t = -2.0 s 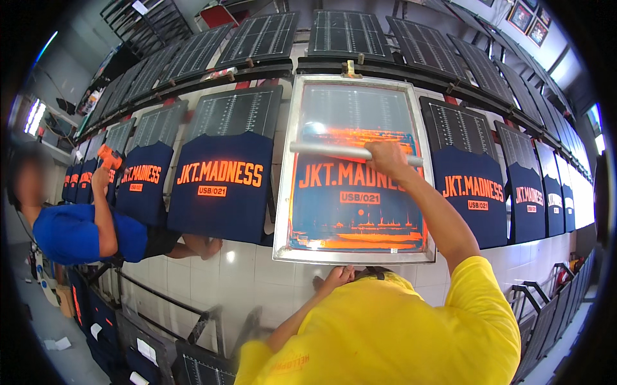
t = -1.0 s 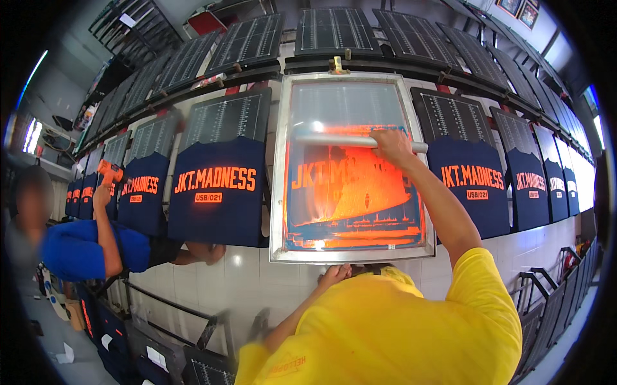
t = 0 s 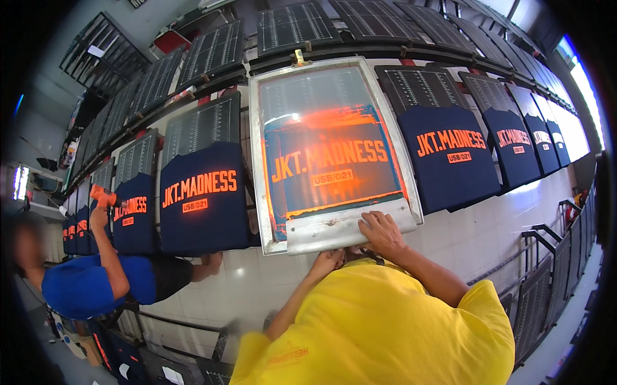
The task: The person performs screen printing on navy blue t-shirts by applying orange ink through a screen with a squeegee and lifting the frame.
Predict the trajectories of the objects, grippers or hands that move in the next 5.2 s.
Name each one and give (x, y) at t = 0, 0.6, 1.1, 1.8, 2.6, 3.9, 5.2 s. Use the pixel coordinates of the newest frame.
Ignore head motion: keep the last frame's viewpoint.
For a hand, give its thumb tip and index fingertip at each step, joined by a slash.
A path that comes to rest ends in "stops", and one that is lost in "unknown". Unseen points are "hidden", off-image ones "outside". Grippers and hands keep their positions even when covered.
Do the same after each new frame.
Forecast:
aluminum-handled squeegee: (349, 229) (349, 229) (349, 229) (347, 228) (349, 225) (336, 204) (323, 153)
left hand: (342, 246)/(344, 256) (276, 237)/(282, 236) (258, 228)/(259, 229) (283, 245)/(278, 231) (291, 242)/(297, 228) (275, 223)/(282, 209) (263, 168)/(270, 157)
right hand: (364, 244)/(361, 222) (415, 192)/(416, 183) (415, 189)/(414, 183) (404, 223)/(404, 201) (408, 222)/(407, 215) (398, 199)/(394, 190) (380, 148)/(379, 143)

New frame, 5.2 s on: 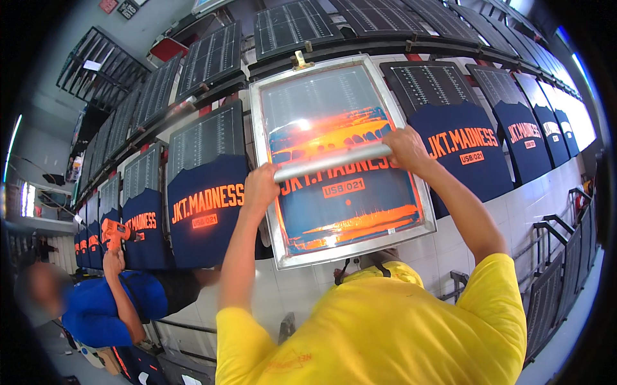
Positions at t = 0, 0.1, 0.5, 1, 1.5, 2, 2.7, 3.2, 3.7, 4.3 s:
aluminum-handled squeegee: (333, 162) (341, 184) (354, 230) (335, 150) (329, 128) (335, 140) (353, 239) stops
left hand: (271, 181)/(278, 169) (277, 206)/(284, 193) (294, 243)/(299, 231) (278, 169)/(284, 158) (265, 151)/(272, 143) (265, 167)/(270, 157) (300, 261)/(304, 246) (279, 247)/(270, 235) (270, 237)/(270, 233) (266, 239)/(266, 237)
right hand: (392, 154)/(391, 148) (401, 178)/(400, 172) (414, 222)/(409, 211) (391, 148)/(390, 141) (391, 121)/(390, 115) (405, 131)/(404, 126) (404, 246)/(406, 224) (428, 201)/(430, 191) (429, 192)/(427, 190) (427, 197)/(424, 194)

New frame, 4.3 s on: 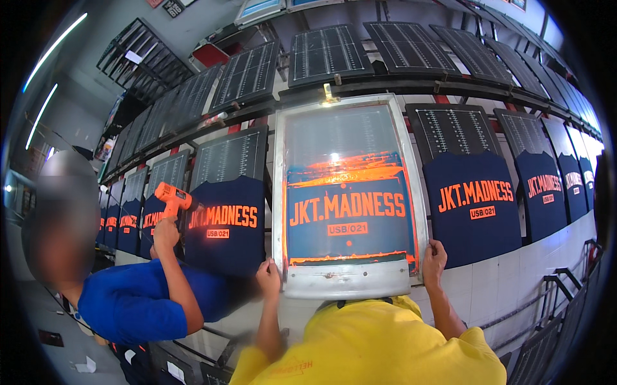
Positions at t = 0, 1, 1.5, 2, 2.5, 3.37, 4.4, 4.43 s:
aluminum screen printing frame: (345, 193) (345, 193) (356, 187) (448, 186) (461, 186) (454, 182) stops
aluminum-handled squeegee: (348, 280) (348, 276) (363, 281) (465, 271) (475, 266) (467, 257) (460, 258) (460, 258)
left hand: (271, 261)/(271, 258) (268, 255)/(271, 258) (275, 260)/(275, 260) (387, 258)/(385, 258) (408, 254)/(404, 254) (399, 248)/(395, 247) (401, 245)/(394, 253) (400, 245)/(394, 252)
right hand: (430, 246)/(428, 242) (428, 239)/(426, 239) (446, 237)/(442, 240) (520, 230)/(515, 236) (523, 227)/(519, 233) (519, 220)/(516, 227) (519, 218)/(518, 213) (520, 218)/(519, 212)

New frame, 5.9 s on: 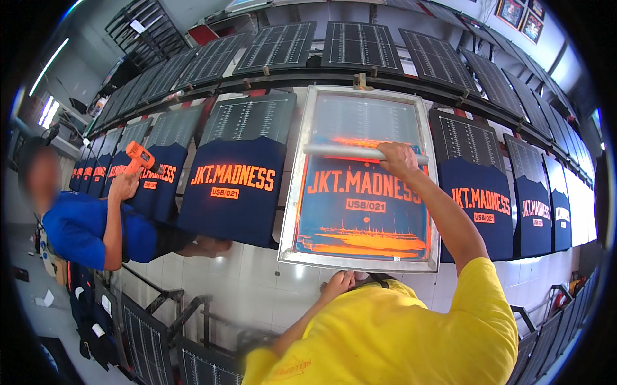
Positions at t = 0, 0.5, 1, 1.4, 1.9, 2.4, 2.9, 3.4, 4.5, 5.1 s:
aluminum-handled squeegee: (364, 153) (360, 196) (375, 180) (374, 156) (368, 239) (365, 255) (366, 254) (366, 254) (364, 254) (370, 243)
left hand: (350, 269)/(349, 284) (350, 271)/(351, 282) (350, 270)/(348, 283) (349, 271)/(347, 286) (349, 269)/(347, 283) (351, 272)/(351, 280) (313, 262)/(318, 261) (280, 233)/(278, 232) (344, 277)/(348, 287) (351, 264)/(353, 274)
right hand: (382, 162)/(381, 152) (380, 199)/(379, 192) (397, 186)/(396, 180) (395, 165)/(393, 159) (388, 250)/(388, 240) (373, 277)/(380, 256) (436, 238)/(442, 229) (434, 235)/(433, 231) (391, 276)/(385, 251) (393, 253)/(395, 242)

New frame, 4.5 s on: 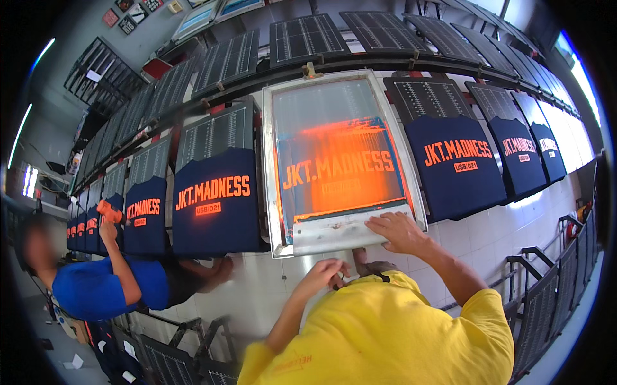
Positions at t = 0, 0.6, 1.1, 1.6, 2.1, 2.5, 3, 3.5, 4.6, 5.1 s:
aluminum-handled squeegee: (353, 232) (355, 219) (357, 215) (355, 216) (354, 215) (355, 208) (341, 149) (345, 228) (330, 153) (349, 229)
left hand: (338, 259)/(346, 267) (344, 245)/(349, 255) (343, 247)/(347, 258) (315, 231)/(314, 215) (298, 230)/(303, 220) (301, 219)/(305, 211) (292, 164)/(294, 160) (289, 239)/(295, 232) (276, 165)/(282, 157) (296, 235)/(301, 229)
right hand: (385, 246)/(372, 223) (380, 223)/(379, 212) (379, 218)/(377, 211) (381, 217)/(377, 209) (408, 217)/(405, 209) (403, 200)/(402, 197) (386, 138)/(383, 134) (401, 217)/(397, 212) (380, 150)/(376, 144) (404, 221)/(399, 213)

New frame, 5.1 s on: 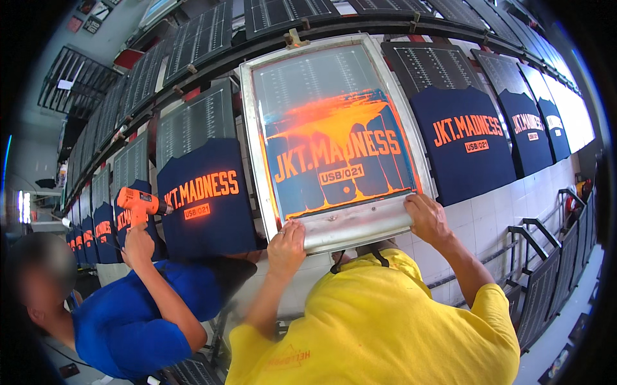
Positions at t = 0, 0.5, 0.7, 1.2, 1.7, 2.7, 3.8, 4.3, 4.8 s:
aluminum screen printing frame: (331, 140) (331, 140) (331, 140) (331, 140) (331, 140) (331, 138) (329, 138) (336, 137) (437, 125)
aluminum-handled squeegee: (353, 221) (338, 153) (332, 135) (329, 114) (352, 218) (350, 226) (348, 229) (358, 231) (459, 210)
left hand: (296, 234)/(301, 227) (278, 169)/(284, 159) (273, 151)/(279, 143) (260, 138)/(268, 127) (294, 236)/(300, 228) (264, 228)/(262, 225) (255, 223)/(259, 227) (255, 224)/(258, 228) (383, 205)/(378, 206)
right hand: (413, 213)/(409, 205) (395, 147)/(393, 140) (389, 126)/(386, 121) (398, 104)/(394, 100) (413, 209)/(412, 205) (428, 189)/(427, 183) (422, 175)/(419, 174) (435, 172)/(429, 176) (510, 163)/(505, 169)

